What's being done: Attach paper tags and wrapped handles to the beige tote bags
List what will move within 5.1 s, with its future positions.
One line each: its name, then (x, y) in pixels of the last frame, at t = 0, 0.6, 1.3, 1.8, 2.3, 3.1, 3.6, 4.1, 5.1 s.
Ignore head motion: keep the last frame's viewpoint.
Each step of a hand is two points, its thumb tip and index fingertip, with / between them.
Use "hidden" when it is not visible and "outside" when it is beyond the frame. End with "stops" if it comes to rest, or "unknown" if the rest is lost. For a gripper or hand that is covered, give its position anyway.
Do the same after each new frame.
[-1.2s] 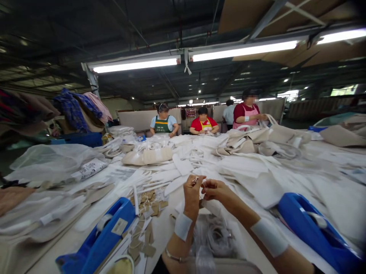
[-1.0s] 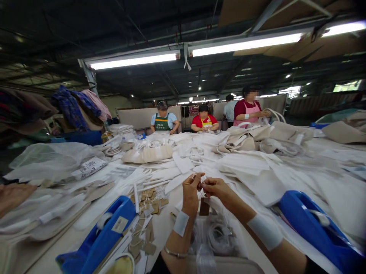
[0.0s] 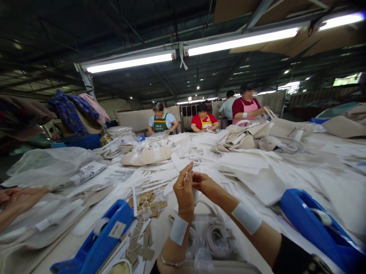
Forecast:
brown paper tag: (205, 194) (214, 189) hidden hidden hidden (209, 191) (206, 199) (209, 197) (216, 193)
left hand: (190, 173)/(192, 166) (187, 174)/(187, 170) (200, 208)/(202, 207) (209, 220)/(203, 203) (205, 206)/(204, 203) (199, 196)/(194, 194) (196, 196)/(192, 189) (197, 199)/(202, 195) (203, 205)/(207, 199)
right hand: (189, 186)/(189, 181) (203, 177)/(203, 177) (210, 196)/(213, 195) unknown

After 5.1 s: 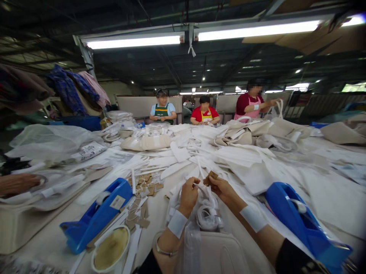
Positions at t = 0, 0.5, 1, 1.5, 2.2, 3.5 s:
beige tote bag with wrapped handles: (210, 244) (210, 244) (210, 244) (210, 244) (210, 244) outside
brown paper tag: (210, 179) (215, 176) (220, 176) (199, 191) (198, 192) (198, 197)
left hand: (196, 188)/(201, 184) (201, 192)/(207, 191) (197, 186)/(205, 183) (191, 185)/(195, 183) (186, 189)/(187, 188) (165, 250)/(167, 234)
right hand: (209, 177)/(208, 178) (215, 174)/(213, 175) (218, 175)/(217, 175) (209, 194)/(204, 183) (201, 191)/(205, 191) (230, 258)/(223, 244)

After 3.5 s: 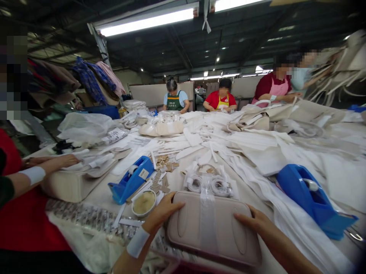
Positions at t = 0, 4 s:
beige tote bag with wrapped handles: (212, 223) (209, 178)
left hand: (185, 203)/(185, 196) (238, 194)/(239, 202)
right hand: (237, 212)/(232, 206) (235, 157)/(230, 143)

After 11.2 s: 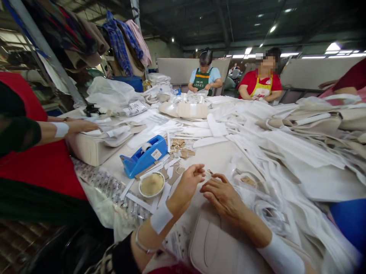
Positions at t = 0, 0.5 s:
beige tote bag with wrapped handles: (229, 236) (227, 222)
left hand: (205, 176)/(206, 165) (204, 229)/(206, 206)
right hand: (205, 192)/(204, 198) (200, 196)/(204, 206)

